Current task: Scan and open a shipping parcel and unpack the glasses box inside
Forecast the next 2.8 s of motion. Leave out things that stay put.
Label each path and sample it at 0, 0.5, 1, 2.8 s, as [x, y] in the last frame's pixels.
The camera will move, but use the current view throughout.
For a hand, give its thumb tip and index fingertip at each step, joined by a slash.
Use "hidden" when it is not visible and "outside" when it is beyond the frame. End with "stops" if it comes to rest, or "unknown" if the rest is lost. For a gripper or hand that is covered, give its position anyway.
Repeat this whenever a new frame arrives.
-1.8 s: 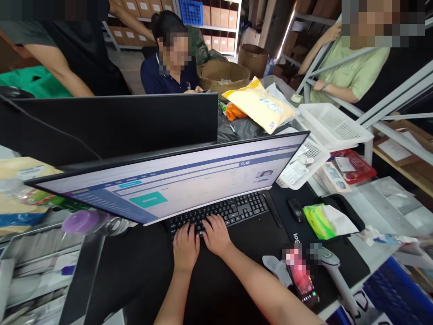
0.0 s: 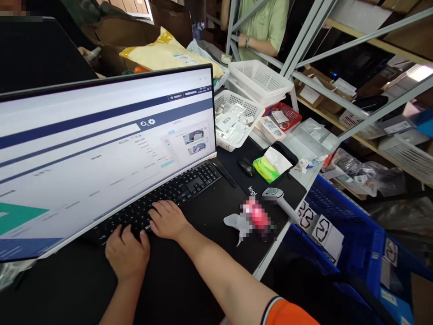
left hand: [145, 230]/[129, 223] [169, 287]/[150, 276] [196, 320]/[186, 313] unknown
right hand: [149, 220]/[149, 211] [151, 228]/[145, 220] [266, 253]/[261, 233] unknown

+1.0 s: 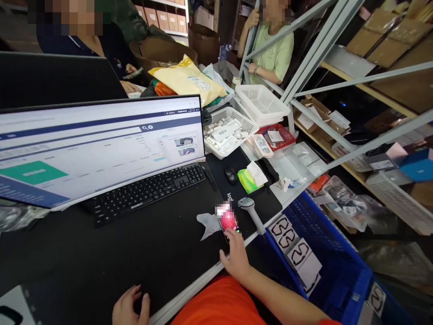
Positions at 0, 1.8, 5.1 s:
grey handheld barcode scanner: [250, 208] hidden [257, 187]
left hand: [146, 294]/[141, 288] outside unknown

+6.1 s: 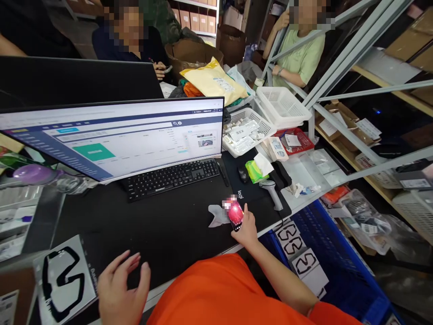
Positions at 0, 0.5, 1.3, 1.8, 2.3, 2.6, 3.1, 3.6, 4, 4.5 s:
smartphone with lit screen: [235, 213] [159, 255] outside [79, 319] outside [95, 323] outside [83, 324] [96, 310] [115, 289]
right hand: [236, 231]/[247, 205] [186, 284]/[175, 228] outside/[80, 303] outside outside outside outside [172, 302]/[141, 309] [175, 303]/[153, 290] [223, 206]/[220, 200]

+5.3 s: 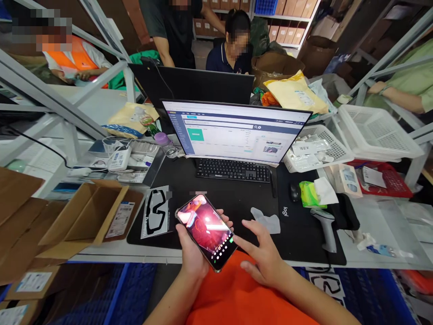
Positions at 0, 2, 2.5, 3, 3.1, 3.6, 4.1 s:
smartphone with lit screen: [206, 231] [221, 216] stops
black computer mouse: [294, 192] [292, 187] [292, 188] [287, 189] stops
right hand: [244, 265]/[236, 239] [291, 186]/[293, 180] [290, 186]/[292, 182] [285, 190]/[287, 184] stops

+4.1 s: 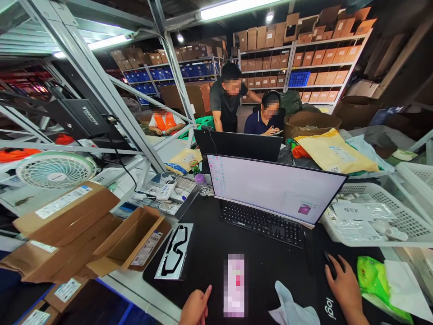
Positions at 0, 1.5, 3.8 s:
open cardboard parcel with shipping label: [132, 241] [132, 241] [231, 263]
black computer mouse: [332, 267] [340, 267] [344, 278]
left hand: [210, 282]/[207, 315] [211, 283]/[207, 313] [206, 283]/[209, 278]
right hand: [328, 266]/[329, 256] [333, 264]/[336, 256] outside

